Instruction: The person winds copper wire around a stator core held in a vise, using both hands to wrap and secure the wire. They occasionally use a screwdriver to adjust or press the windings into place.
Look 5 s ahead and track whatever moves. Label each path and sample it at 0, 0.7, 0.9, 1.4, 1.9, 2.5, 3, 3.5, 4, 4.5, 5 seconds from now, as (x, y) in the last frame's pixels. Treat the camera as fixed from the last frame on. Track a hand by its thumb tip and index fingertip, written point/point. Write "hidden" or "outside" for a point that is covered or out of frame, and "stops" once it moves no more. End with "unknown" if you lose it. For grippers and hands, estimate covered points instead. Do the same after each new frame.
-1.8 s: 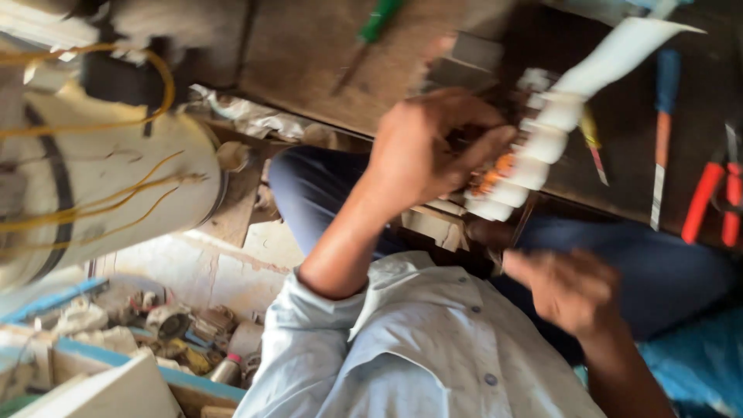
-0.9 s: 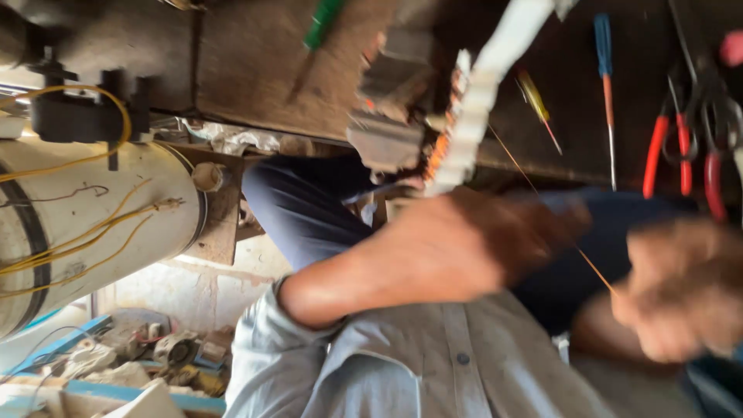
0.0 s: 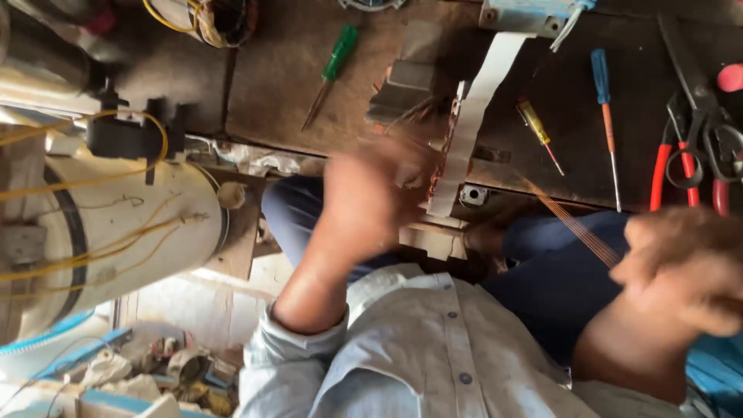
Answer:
thin copper wire: (571, 224) (478, 143) (548, 220) (496, 175) (499, 170) (505, 194) (495, 184) (484, 175) (474, 166) (478, 196) (465, 182)
left hand: (440, 191)/(440, 169) (431, 142)/(422, 149) (462, 218)/(471, 201) (498, 285)/(529, 254) (494, 311)/(524, 262) (429, 156)/(433, 144) (438, 133)/(428, 121) (436, 161)/(449, 159) (442, 164)/(430, 176) (506, 254)/(491, 239) (434, 180)/(435, 188)
right hand: (609, 247)/(576, 231) (506, 147)/(494, 147) (588, 242)/(557, 227) (570, 229)/(547, 216) (573, 217)/(558, 206) (582, 131)/(576, 127) (546, 151)/(543, 142) (518, 146)/(510, 147) (502, 169)/(492, 173) (523, 186)/(510, 193) (500, 170)/(484, 167)

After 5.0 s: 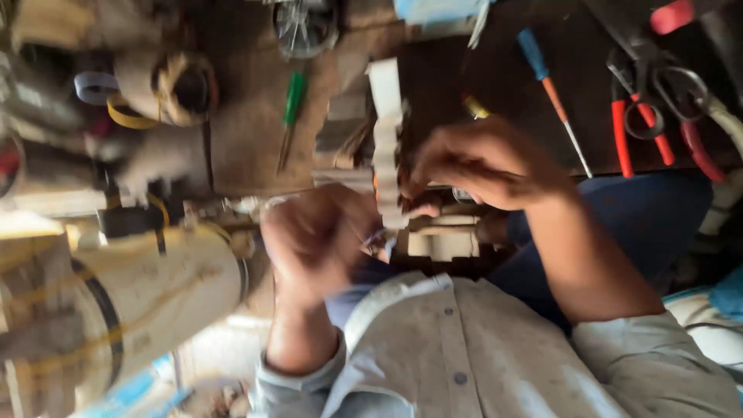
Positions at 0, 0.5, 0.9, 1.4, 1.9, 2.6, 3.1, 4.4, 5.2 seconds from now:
thin copper wire: (402, 192) (409, 151) (408, 201) (412, 172) (408, 152) (440, 196) (420, 191) (474, 225) (481, 198)
left hand: (366, 198)/(372, 205) (359, 160)/(351, 170) (371, 185)/(355, 197) (361, 171)/(369, 195) (365, 166)/(361, 176) (417, 239)/(406, 240) (417, 279)/(432, 260) (421, 251)/(404, 257) (360, 160)/(354, 158)
right hand: (435, 172)/(423, 171) (428, 159)/(411, 159) (460, 186)/(449, 187) (440, 155)/(433, 157) (428, 149)/(411, 148) (495, 217)/(482, 216) (481, 207)/(469, 209) (490, 190)/(466, 192) (491, 193)/(464, 191)

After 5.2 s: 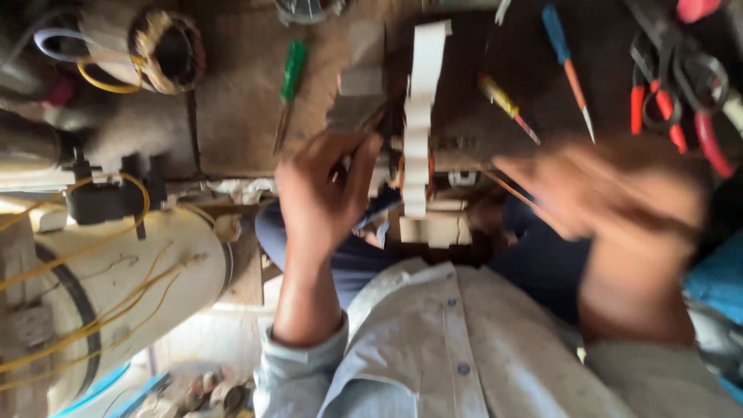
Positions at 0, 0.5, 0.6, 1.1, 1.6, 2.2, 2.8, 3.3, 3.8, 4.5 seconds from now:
thin copper wire: (506, 187) (518, 201) (508, 224) (472, 164) (481, 165) (490, 166) (461, 186) (439, 189) (411, 213) (512, 190)
left hand: (378, 142)/(371, 140) (379, 161)/(385, 157) (445, 256)/(450, 240) (473, 269)/(507, 232) (447, 202)/(449, 190) (527, 268)/(564, 237) (475, 284)/(473, 266) (441, 285)/(456, 253) (410, 174)/(406, 190) (395, 157)/(393, 150)
right hand: (517, 181)/(488, 179) (624, 262)/(562, 265) (623, 258)/(572, 266) (562, 194)/(535, 182) (565, 209)/(542, 192) (574, 255)/(552, 234) (532, 202)/(510, 192) (477, 177)/(456, 176) (471, 168)/(449, 177) (515, 165)/(492, 153)

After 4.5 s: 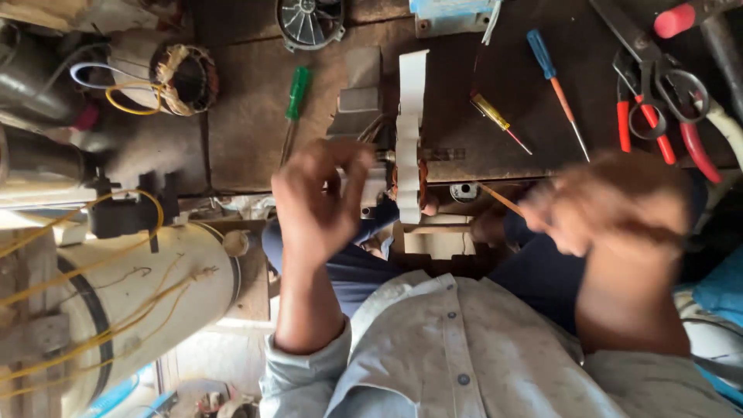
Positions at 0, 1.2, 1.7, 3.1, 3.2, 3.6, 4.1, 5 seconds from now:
thin copper wire: (499, 197) (427, 150) (426, 141) (427, 148) (473, 183) (431, 156) (446, 167) (434, 154)
left hand: (388, 169)/(386, 162) (402, 161)/(390, 161) (384, 163)/(379, 169) (387, 159)/(379, 158) (387, 164)/(383, 156) (382, 153)/(374, 156) (385, 160)/(383, 152) (383, 153)/(375, 156)
right hand: (502, 174)/(480, 164) (464, 156)/(454, 160) (466, 157)/(457, 154) (447, 138)/(437, 140) (512, 189)/(491, 191) (458, 154)/(443, 145) (479, 162)/(458, 160) (477, 145)/(461, 145)

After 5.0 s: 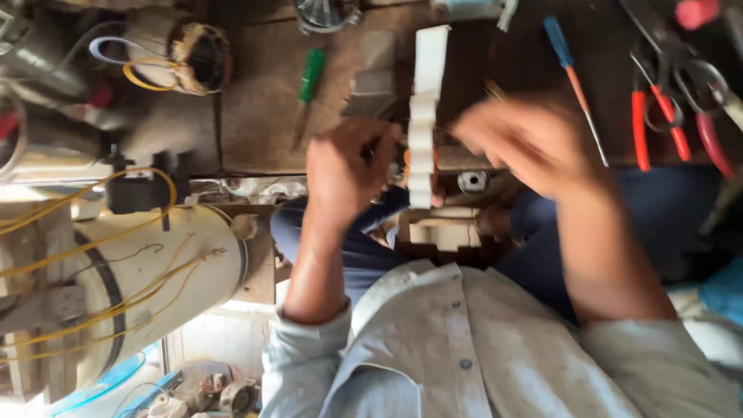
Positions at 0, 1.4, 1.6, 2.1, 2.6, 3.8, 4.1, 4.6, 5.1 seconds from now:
thin copper wire: (448, 137) (463, 128) (503, 176) (500, 181) (515, 199) (439, 138) (475, 185) (466, 174) (447, 176)
left hand: (397, 134)/(389, 137) (418, 156)/(418, 146) (419, 175)/(414, 147) (428, 181)/(425, 155) (416, 188)/(425, 165) (402, 148)/(402, 156) (432, 227)/(459, 216) (452, 230)/(441, 220) (446, 244)/(457, 220)
right hand: (491, 130)/(474, 130) (481, 126)/(468, 123) (550, 213)/(524, 206) (575, 218)/(545, 207) (589, 226)/(570, 216) (465, 128)/(454, 125) (545, 181)/(535, 165) (505, 183)/(483, 181) (523, 178)/(504, 177)

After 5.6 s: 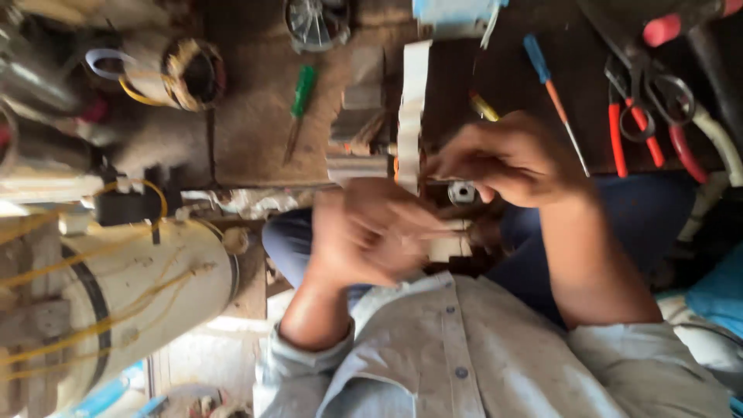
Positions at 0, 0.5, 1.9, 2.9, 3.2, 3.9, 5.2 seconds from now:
thin copper wire: (430, 186) (423, 200) (428, 178) (420, 159) (445, 186) (426, 132) (426, 182)
left hand: (413, 194)/(398, 200) (407, 213)/(397, 212) (435, 261)/(440, 229) (406, 155)/(389, 173) (408, 220)/(421, 207) (396, 148)/(388, 152) (412, 204)/(405, 198)
right hand: (464, 172)/(451, 173) (477, 171)/(464, 178) (476, 168)/(465, 175) (449, 147)/(439, 149) (519, 190)/(502, 191) (458, 134)/(452, 133) (484, 167)/(477, 169)

